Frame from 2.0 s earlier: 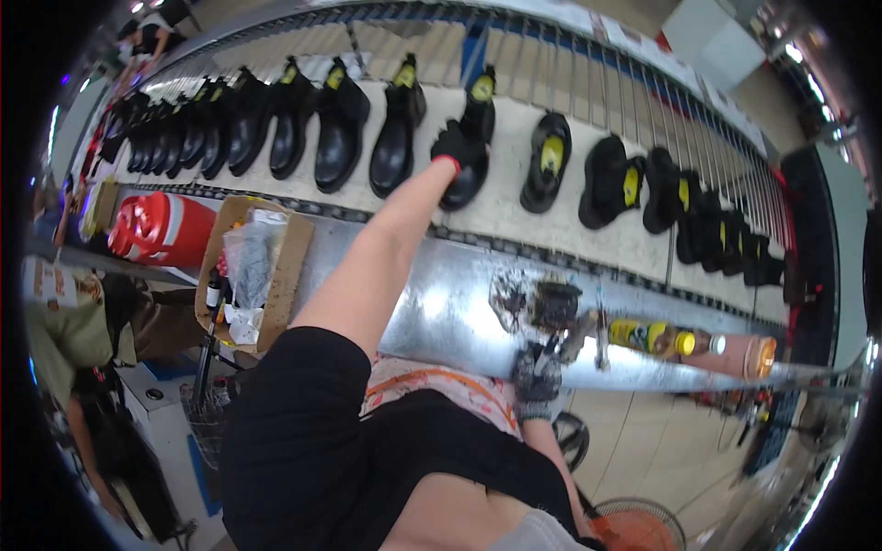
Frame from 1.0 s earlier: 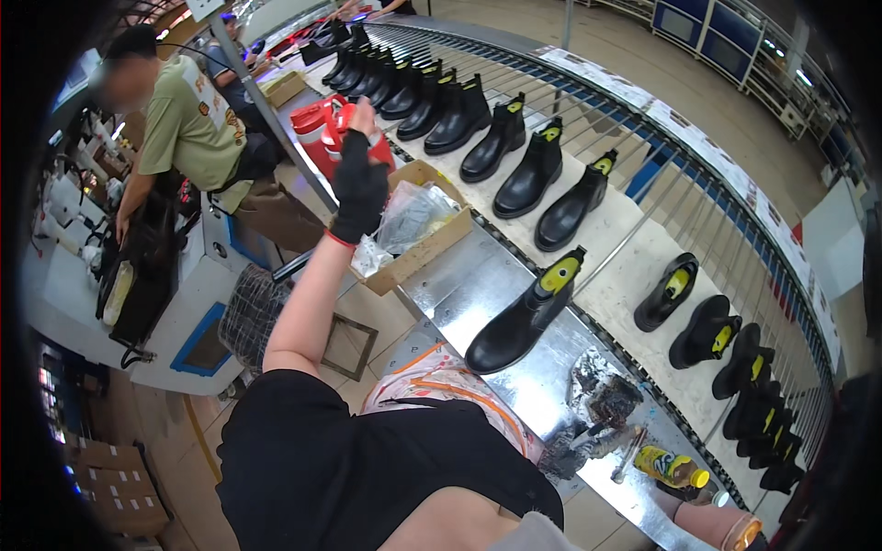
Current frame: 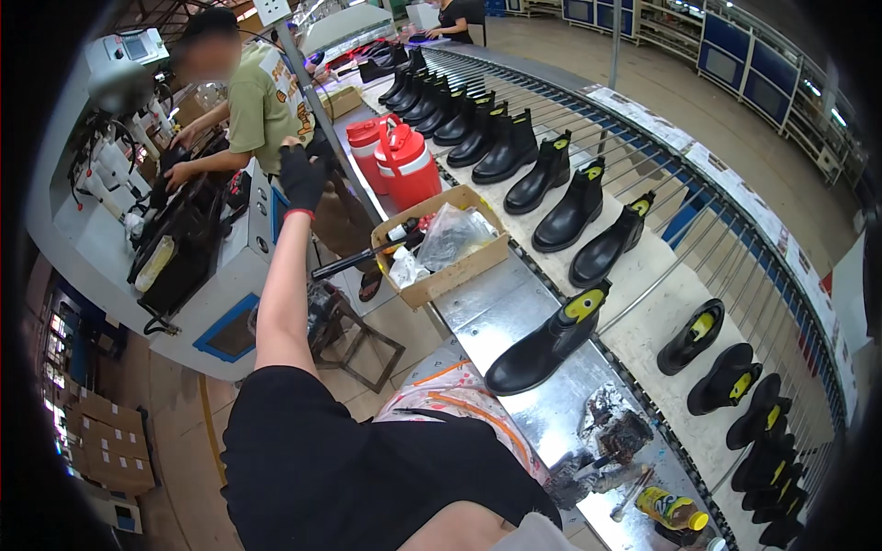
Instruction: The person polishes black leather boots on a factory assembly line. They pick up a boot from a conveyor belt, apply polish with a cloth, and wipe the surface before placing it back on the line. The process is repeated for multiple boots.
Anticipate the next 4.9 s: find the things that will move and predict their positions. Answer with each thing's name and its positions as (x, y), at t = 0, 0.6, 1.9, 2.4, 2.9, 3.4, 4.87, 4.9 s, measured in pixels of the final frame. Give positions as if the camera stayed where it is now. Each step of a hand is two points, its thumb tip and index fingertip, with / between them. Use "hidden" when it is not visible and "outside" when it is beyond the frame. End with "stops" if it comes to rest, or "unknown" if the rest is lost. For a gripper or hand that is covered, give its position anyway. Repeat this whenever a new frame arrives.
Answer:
black leather ankle boot: (547, 346) (550, 343) (561, 346) (561, 365) (563, 369) (566, 335) (557, 313) (557, 315)
syringe-like polish applicator: hidden hidden (622, 476) (610, 430) (602, 424) (594, 388) (563, 418) (564, 420)
left hand: (324, 158)/(309, 140) (590, 262)/(593, 266) (514, 259)/(546, 323) (516, 288)/(546, 355) (517, 289)/(545, 355) (535, 230)/(558, 299) (564, 226)/(565, 230) (564, 230)/(563, 230)
right hand: (575, 459)/(587, 463) (571, 461)/(586, 461) (590, 491)/(606, 490) (558, 470)/(591, 451) (549, 459)/(586, 439) (556, 422)/(577, 401) (578, 420)/(567, 413) (576, 421)/(572, 413)

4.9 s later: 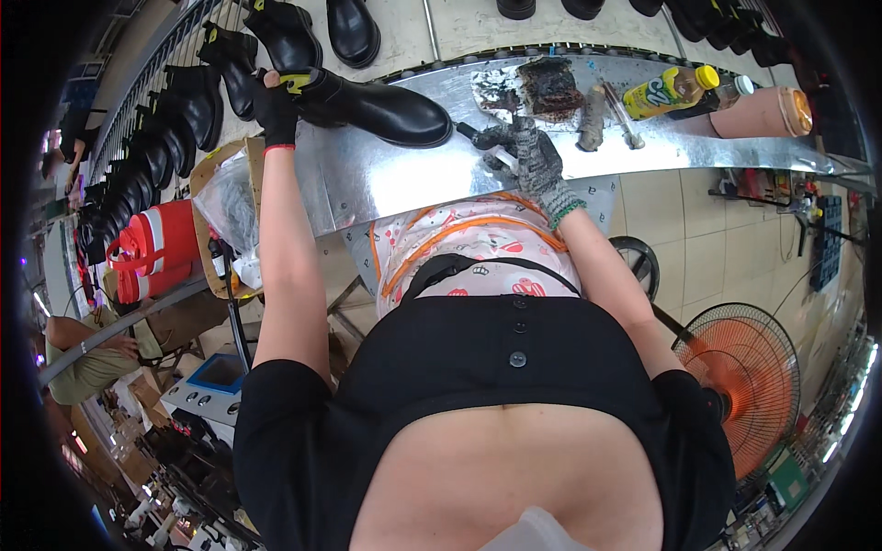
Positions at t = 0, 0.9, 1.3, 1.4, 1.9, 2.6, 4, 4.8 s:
black leather ankle boot: (364, 107) (416, 143) (431, 143) (433, 145) (438, 144) (430, 134) outside outside
black leather ankle boot: (353, 28) (353, 28) (353, 28) (353, 28) (353, 28) (353, 28) (353, 28) outside
syringe-like polish applicator: (488, 146) (495, 119) (492, 156) (503, 163) (541, 193) (589, 195) (564, 156) (567, 160)
left hand: (270, 70)/(274, 72) (391, 181)/(340, 137) (422, 214)/(393, 167) (427, 217)/(411, 179) (439, 210)/(432, 184) (406, 177)/(421, 156) outside (397, 21)/(344, 7)
right hand: (497, 134)/(485, 133) (502, 130)/(487, 121) (494, 157)/(484, 151) (500, 157)/(490, 154) (548, 182)/(532, 180) (614, 187)/(588, 164) (542, 161)/(555, 147) (544, 164)/(557, 150)

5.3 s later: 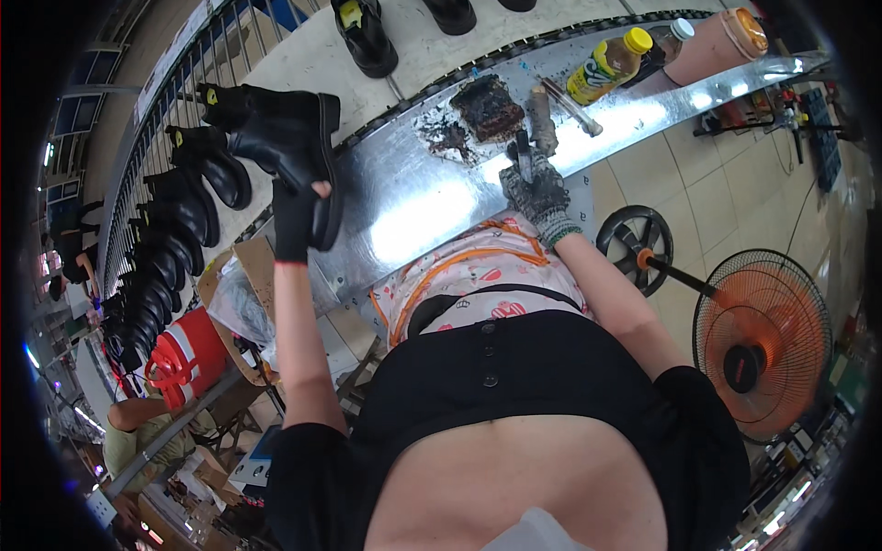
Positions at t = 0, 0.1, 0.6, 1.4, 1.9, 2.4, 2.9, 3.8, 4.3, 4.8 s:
black leather ankle boot: (289, 152) (307, 172) (352, 208) (334, 228) (311, 222) (330, 222) (330, 226) (300, 220) (299, 229) (310, 208)
syringe-like polish applicator: (524, 156) (525, 156) (526, 169) (528, 164) (521, 176) (431, 156) (424, 161) (364, 193) (391, 212) (438, 205)
left hand: (322, 184)/(303, 165) (346, 216)/(304, 190) (338, 221)/(330, 200) (260, 146)/(304, 171) (230, 209)/(295, 230) (240, 203)/(313, 229) (243, 206)/(317, 230) (206, 214)/(255, 224) (206, 225)/(245, 226) (212, 211)/(246, 191)
right hand: (507, 172)/(516, 153) (509, 172)/(517, 155) (510, 187)/(519, 168) (532, 180)/(531, 147) (528, 191)/(523, 182) (477, 218)/(452, 182) (473, 230)/(446, 185) (397, 224)/(376, 214) (418, 215)/(407, 215) (459, 190)/(447, 208)

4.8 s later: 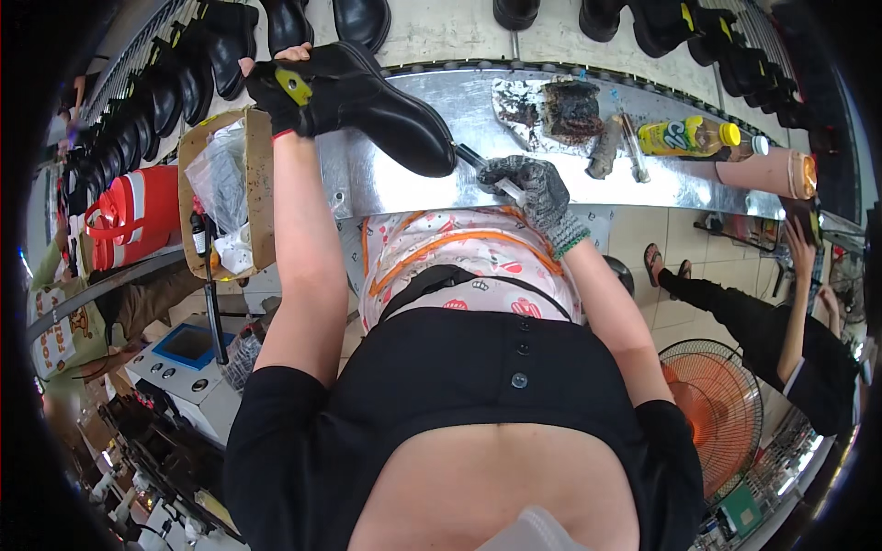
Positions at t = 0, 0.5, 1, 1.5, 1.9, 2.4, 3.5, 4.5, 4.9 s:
black leather ankle boot: (358, 106) (376, 107) (382, 140) (418, 159) (441, 164) (457, 161) outside outside outside
syringe-like polish applicator: (485, 169) (504, 161) (513, 148) (510, 150) (517, 191) (549, 222) (587, 187) (526, 146) (526, 146)
left hand: (242, 65)/(291, 61) (297, 57)/(287, 53) (315, 131)/(274, 131) (376, 194)/(331, 170) (419, 223)/(422, 193) (437, 194)/(443, 182) outside (448, 143)/(441, 111) unknown
right hand: (518, 165)/(487, 177) (550, 140)/(502, 153) (519, 147)/(517, 138) (521, 146)/(505, 143) (532, 190)/(515, 185) (566, 252)/(547, 239) (577, 189)/(601, 168) (737, 227)/(741, 218) (757, 218)/(764, 218)

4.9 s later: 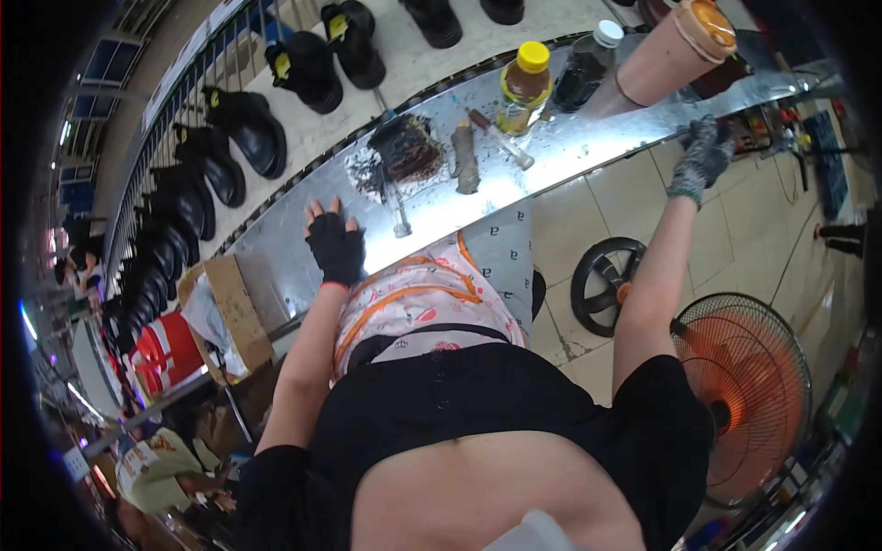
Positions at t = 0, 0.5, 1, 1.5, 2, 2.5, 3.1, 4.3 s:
black leather ankle boot: (248, 128) (248, 128) (248, 128) (256, 127) (278, 137) (278, 237) (273, 255) (231, 271)
syringe-like polish applicator: (395, 207) (395, 207) (395, 207) (394, 200) (393, 194) (393, 188) (430, 199) (427, 187)
right hand: (704, 118)/(715, 113) (619, 154)/(617, 153) (401, 237)/(393, 201) (403, 238)/(397, 215) (397, 238)/(390, 210) (391, 243)/(392, 216) (421, 225)/(437, 176) (423, 215)/(430, 165)

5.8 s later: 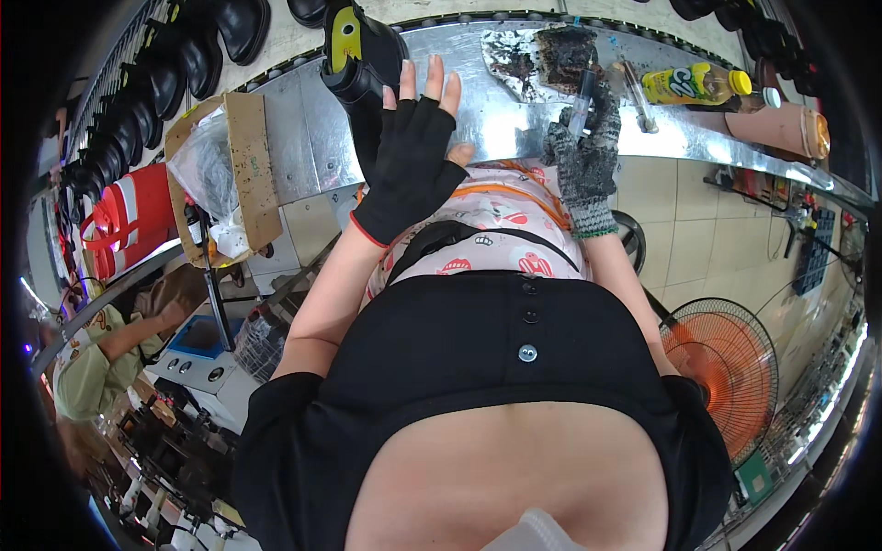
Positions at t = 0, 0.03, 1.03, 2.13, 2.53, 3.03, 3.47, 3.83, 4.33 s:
syringe-like polish applicator: (583, 101) (583, 101) (579, 100) (511, 62) (587, 109) (571, 120) (584, 119) (566, 78) (486, 32)
left hand: (465, 144)/(456, 75) (466, 146)/(458, 77) (447, 142)/(446, 90) (491, 185)/(494, 120) (428, 117)/(423, 71) outside/(376, 5) (204, 71)/(315, 56) (196, 113)/(314, 84) (204, 109)/(334, 85)
right hand: (553, 126)/(587, 95) (553, 125)/(587, 94) (552, 128)/(592, 94) (496, 114)/(492, 92) (567, 131)/(587, 99) (557, 145)/(576, 114) (573, 141)/(598, 115) (584, 130)/(573, 109) (517, 113)/(507, 61)

